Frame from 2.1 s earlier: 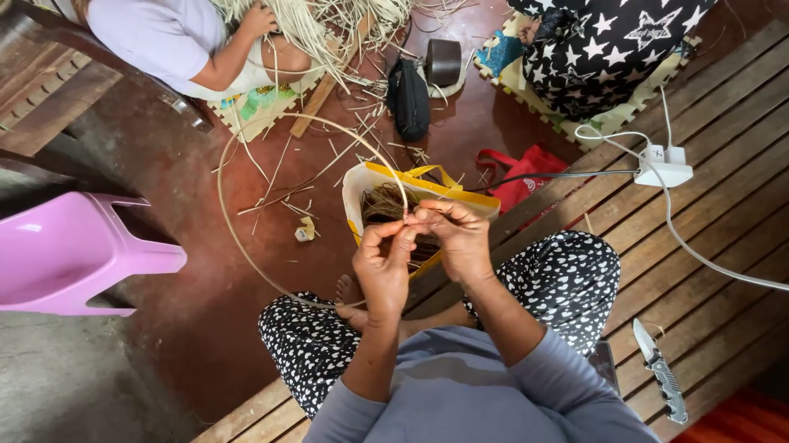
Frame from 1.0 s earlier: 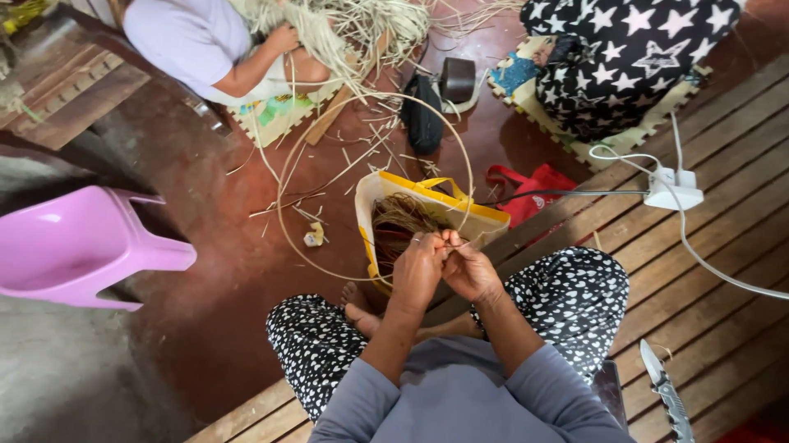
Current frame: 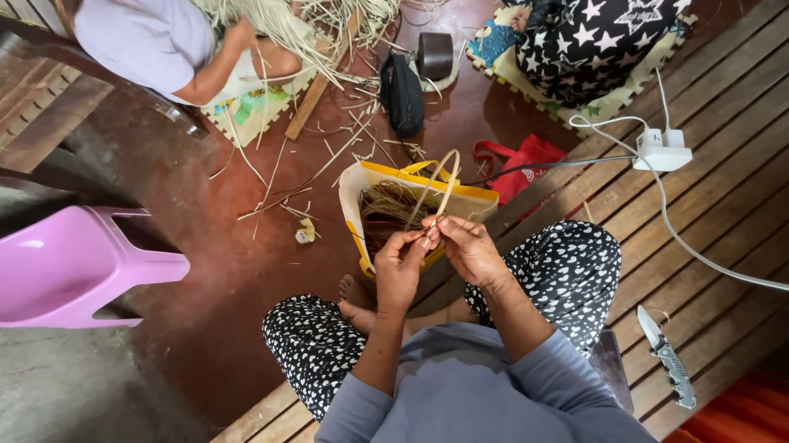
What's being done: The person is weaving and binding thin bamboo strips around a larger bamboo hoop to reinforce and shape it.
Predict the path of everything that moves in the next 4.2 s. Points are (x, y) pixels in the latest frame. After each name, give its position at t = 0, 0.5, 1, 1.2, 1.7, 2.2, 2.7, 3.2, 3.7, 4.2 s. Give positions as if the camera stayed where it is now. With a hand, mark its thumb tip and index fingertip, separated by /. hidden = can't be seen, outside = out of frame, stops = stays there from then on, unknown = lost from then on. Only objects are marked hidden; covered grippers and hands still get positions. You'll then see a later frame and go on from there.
bamboo hoop: (429, 212) (368, 187) (348, 188) (345, 195) (318, 231) (393, 226) (402, 201) (426, 229) (440, 287) (449, 273)
thin reddish binding strip: (429, 233) (431, 242) (432, 244) (432, 243) (424, 240) (395, 240) (308, 226) (335, 238) (369, 238) (391, 231)
left hand: (426, 241)/(422, 239) (431, 243)/(426, 241) (432, 246)/(431, 246) (430, 249)/(430, 248) (419, 251)/(418, 245) (393, 243)/(388, 227) (310, 238)/(320, 237) (329, 235)/(328, 218) (376, 240)/(382, 224) (391, 238)/(401, 217)
right hand: (441, 219)/(427, 220) (431, 228)/(424, 225) (430, 242)/(429, 235) (429, 247)/(428, 238) (432, 249)/(429, 232) (424, 285)/(422, 289) (511, 153)/(528, 134) (509, 171)/(498, 177) (451, 214)/(449, 206) (442, 203)/(438, 206)

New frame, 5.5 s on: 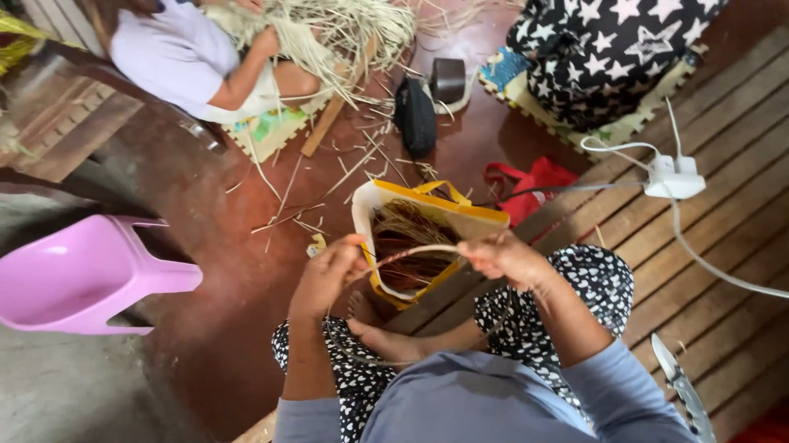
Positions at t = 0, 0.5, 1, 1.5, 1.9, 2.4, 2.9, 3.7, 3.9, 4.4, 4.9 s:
bamboo hoop: (425, 304) (413, 294) (421, 289) (416, 260) (414, 263) (415, 271) (412, 254) (403, 290) (404, 298) (401, 318) (416, 312)
thin reddish binding strip: (392, 257) (394, 267) (385, 249) (404, 192) (413, 189) (406, 200) (413, 184) (378, 241) (383, 253) (405, 288) (412, 293)
left hand: (355, 248)/(363, 243) (410, 263)/(400, 278) (396, 245)/(386, 258) (325, 254)/(339, 260) (319, 257)/(336, 276) (325, 242)/(336, 276) (316, 250)/(329, 272) (354, 241)/(361, 222) (391, 257)/(395, 250) (380, 287)/(391, 274) (410, 278)/(426, 281)
right hand: (460, 242)/(482, 263) (435, 259)/(463, 276) (429, 239)/(454, 256) (492, 215)/(487, 232) (491, 219)/(488, 237) (489, 221)/(483, 240) (495, 217)/(490, 236) (473, 243)/(478, 269) (479, 252)/(479, 270) (442, 273)/(451, 288) (440, 272)/(458, 281)

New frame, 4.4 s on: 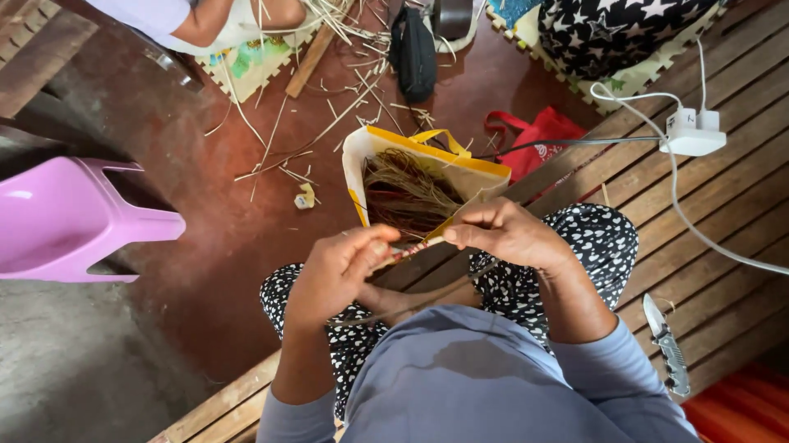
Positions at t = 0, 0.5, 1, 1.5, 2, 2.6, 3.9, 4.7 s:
bamboo hoop: (404, 283) (420, 276) (427, 236) (440, 232) (423, 228) (430, 229) (455, 219) (443, 216)
thin reddish binding strip: (408, 251) (416, 257) (438, 243) (445, 252) (444, 275) (445, 270) (461, 276) (457, 252)
left hand: (382, 250)/(394, 235) (413, 240)/(431, 242) (430, 246)/(423, 222) (443, 251)/(428, 221) (440, 250)/(448, 249) (437, 244)/(451, 248) (451, 256)/(449, 263) (441, 239)/(442, 245)
right hand: (449, 235)/(457, 251) (448, 234)/(467, 245) (431, 275)/(452, 266) (445, 270)/(459, 284) (462, 287)/(488, 316) (484, 265)/(502, 295) (466, 250)/(458, 246) (463, 266)/(466, 242)

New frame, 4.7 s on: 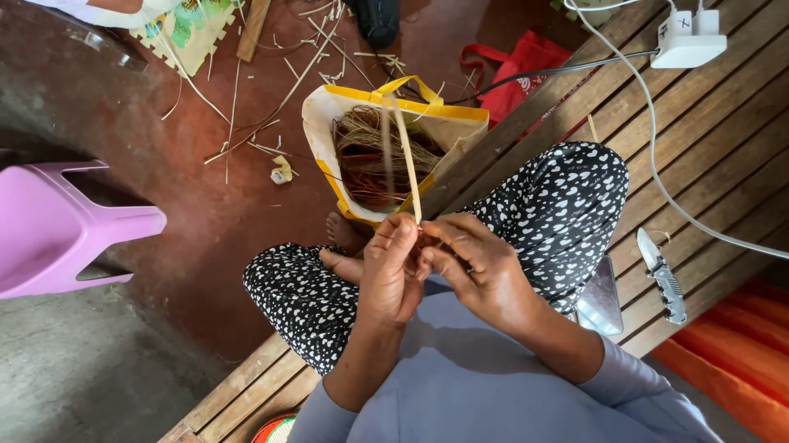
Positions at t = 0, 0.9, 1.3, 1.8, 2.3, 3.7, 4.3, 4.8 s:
bamboo hoop: (402, 197) (335, 195) (342, 202) (420, 199) (367, 106) (382, 91) (399, 100) (368, 98)
thin reddish binding strip: (422, 235) (429, 227) (427, 231) (423, 239) (400, 232) (421, 234) (417, 234) (367, 230)
left hand: (406, 221)/(410, 225) (429, 236)/(423, 216) (424, 240)/(423, 221) (419, 232)/(425, 227) (366, 217)/(377, 213) (419, 234)/(424, 234) (411, 237)/(421, 238) (347, 236)/(359, 231)
right hand: (425, 253)/(426, 227) (446, 242)/(434, 244) (446, 247)/(428, 249) (441, 249)/(425, 253) (449, 242)/(432, 243) (443, 226)/(539, 151) (445, 237)/(565, 135) (497, 196)/(573, 135)

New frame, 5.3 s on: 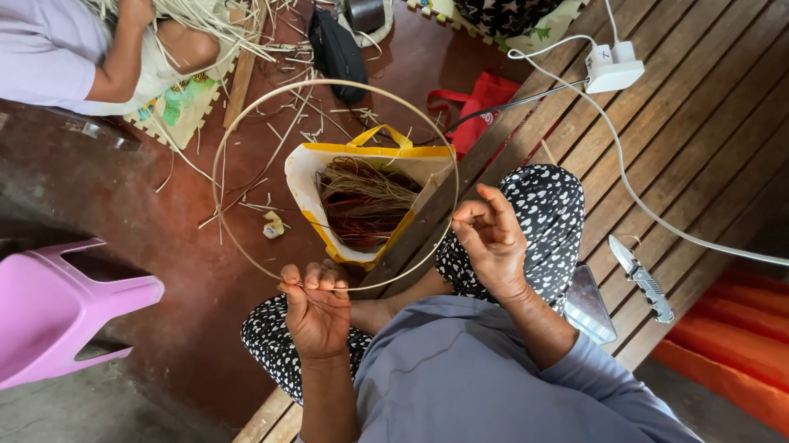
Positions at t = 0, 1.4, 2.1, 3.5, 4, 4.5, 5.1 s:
bamboo hoop: (335, 185) (333, 244) (348, 284) (338, 324) (322, 343) (297, 351) (307, 333)
thin reddish binding strip: (308, 292) (276, 313) (271, 276) (279, 244) (304, 258) (348, 303) (346, 288)
left hand: (282, 285)/(292, 282) (255, 288)/(259, 289) (262, 274)/(264, 271) (280, 255)/(282, 232) (295, 262)/(312, 251) (337, 302)/(364, 241) (327, 286)/(362, 227)
right hand: (453, 227)/(481, 185) (432, 312)/(431, 227) (424, 344)/(412, 240) (414, 378)/(378, 276) (403, 334)/(363, 313) (431, 380)/(359, 330) (430, 375)/(360, 329)

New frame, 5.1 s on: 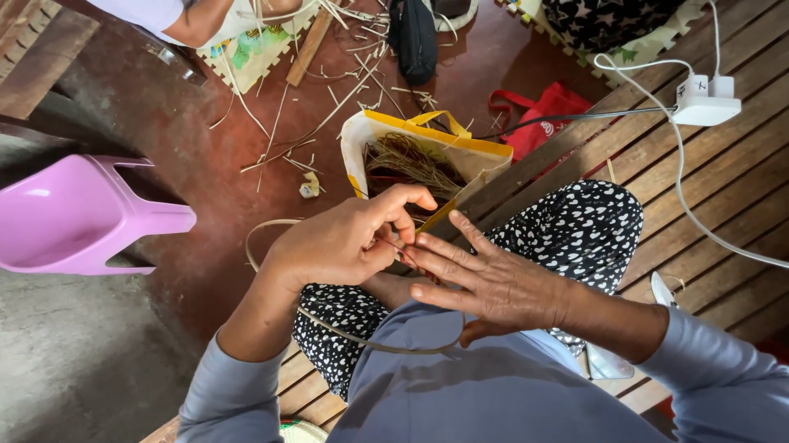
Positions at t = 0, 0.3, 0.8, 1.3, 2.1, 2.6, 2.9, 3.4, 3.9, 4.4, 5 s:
bamboo hoop: (356, 285) (353, 288) (369, 273) (418, 274) (395, 300) (405, 294) (407, 290) (408, 275) (410, 272) (411, 269) (406, 267)
thin reddish binding strip: (402, 252) (402, 229) (391, 210) (413, 236) (403, 272) (406, 265) (403, 259) (385, 241) (377, 233) (378, 219) (380, 209)
left hand: (384, 246)/(432, 197) (385, 221)/(401, 203) (361, 203)/(382, 190) (408, 253)/(408, 232) (396, 275)/(382, 298) (412, 274)/(390, 296) (397, 257)/(392, 278) (380, 237)/(361, 265) (366, 228)/(359, 253) (329, 211)/(344, 249) (296, 233)/(323, 270)
right hand: (462, 356)/(408, 294) (451, 254)/(434, 228) (441, 234)/(427, 213) (465, 233)/(451, 226) (419, 268)/(440, 281) (419, 260)/(455, 277) (413, 241)/(443, 266) (395, 233)/(429, 253) (390, 214)/(419, 239) (396, 205)/(422, 225) (402, 198)/(423, 215)

